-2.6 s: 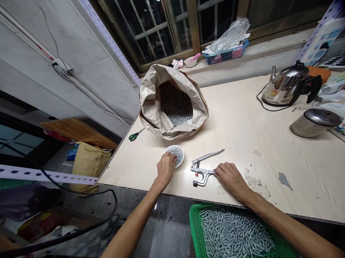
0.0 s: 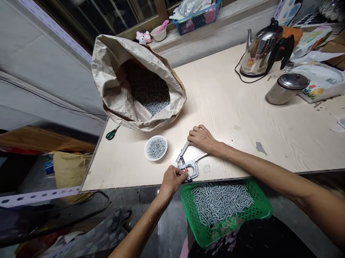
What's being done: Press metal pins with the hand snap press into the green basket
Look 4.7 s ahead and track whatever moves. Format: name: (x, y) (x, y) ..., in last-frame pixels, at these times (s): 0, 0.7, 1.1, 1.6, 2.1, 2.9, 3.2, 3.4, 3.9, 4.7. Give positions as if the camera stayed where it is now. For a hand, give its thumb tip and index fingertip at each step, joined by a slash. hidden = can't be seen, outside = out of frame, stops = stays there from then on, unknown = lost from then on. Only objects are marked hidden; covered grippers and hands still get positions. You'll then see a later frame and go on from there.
silver hand snap press: (191, 162) (192, 160) (193, 164) (197, 164) stops
left hand: (187, 173)/(182, 183) (201, 171)/(204, 170) (211, 171)/(215, 172) (186, 169)/(187, 173) (189, 172)/(189, 177) (189, 172)/(187, 177) (190, 172)/(188, 177) stops
right hand: (188, 141)/(190, 141) (199, 138)/(199, 140) (198, 135)/(198, 136) (206, 163)/(206, 162) (210, 162)/(208, 165) stops

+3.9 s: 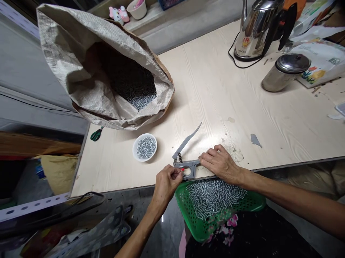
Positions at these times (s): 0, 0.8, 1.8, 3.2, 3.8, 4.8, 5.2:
left hand: (182, 172)/(182, 177) (183, 172)/(183, 177) (193, 165)/(191, 156) (178, 168)/(178, 171) (148, 165)/(151, 163) (146, 148)/(147, 152) (159, 161)/(161, 163)
right hand: (203, 161)/(202, 162) (202, 161)/(203, 161) (207, 160)/(200, 149) (209, 162)/(202, 156) (209, 164)/(203, 157) (209, 163)/(202, 157) (199, 163)/(196, 158)

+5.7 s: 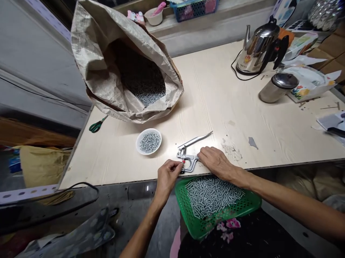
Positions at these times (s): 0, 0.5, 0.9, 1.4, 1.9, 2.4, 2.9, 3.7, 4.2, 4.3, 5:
silver hand snap press: (191, 158) (191, 160) (191, 159) (192, 159) (195, 156) (197, 153) (190, 155) (194, 148) stops
left hand: (183, 163)/(184, 166) (184, 168)/(182, 172) (186, 168)/(182, 174) (186, 168)/(182, 173) (196, 163)/(195, 148) (200, 154)/(198, 153) (180, 157)/(175, 163) (171, 160)/(171, 161) (154, 140)/(154, 143) (152, 139)/(152, 142) (167, 158)/(168, 162)
right hand: (204, 156)/(201, 161) (202, 157)/(201, 162) (199, 159)/(200, 158) (204, 163)/(194, 139) (203, 160)/(193, 143) (204, 151)/(206, 151) (201, 156)/(197, 149) (203, 146)/(203, 148) (203, 146)/(203, 147) (202, 146)/(203, 147) (200, 146)/(200, 144)

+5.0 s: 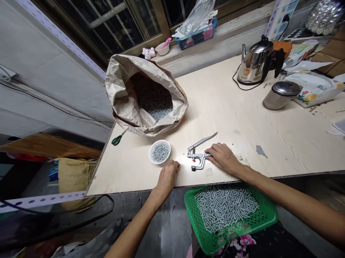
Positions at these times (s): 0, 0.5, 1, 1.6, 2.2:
silver hand snap press: (200, 156) (199, 157) (199, 158) (199, 164) (202, 165)
small metal pin: hidden (188, 162) (192, 164) (193, 174) (196, 176)
left hand: (177, 167)/(178, 171) (190, 164)/(188, 163) (195, 164)/(192, 165) (198, 175)/(192, 179) (202, 176)/(195, 181)
right hand: (207, 155)/(207, 153) (208, 156)/(207, 157) (209, 156)/(205, 157) (206, 162)/(208, 163) (202, 143)/(203, 145)

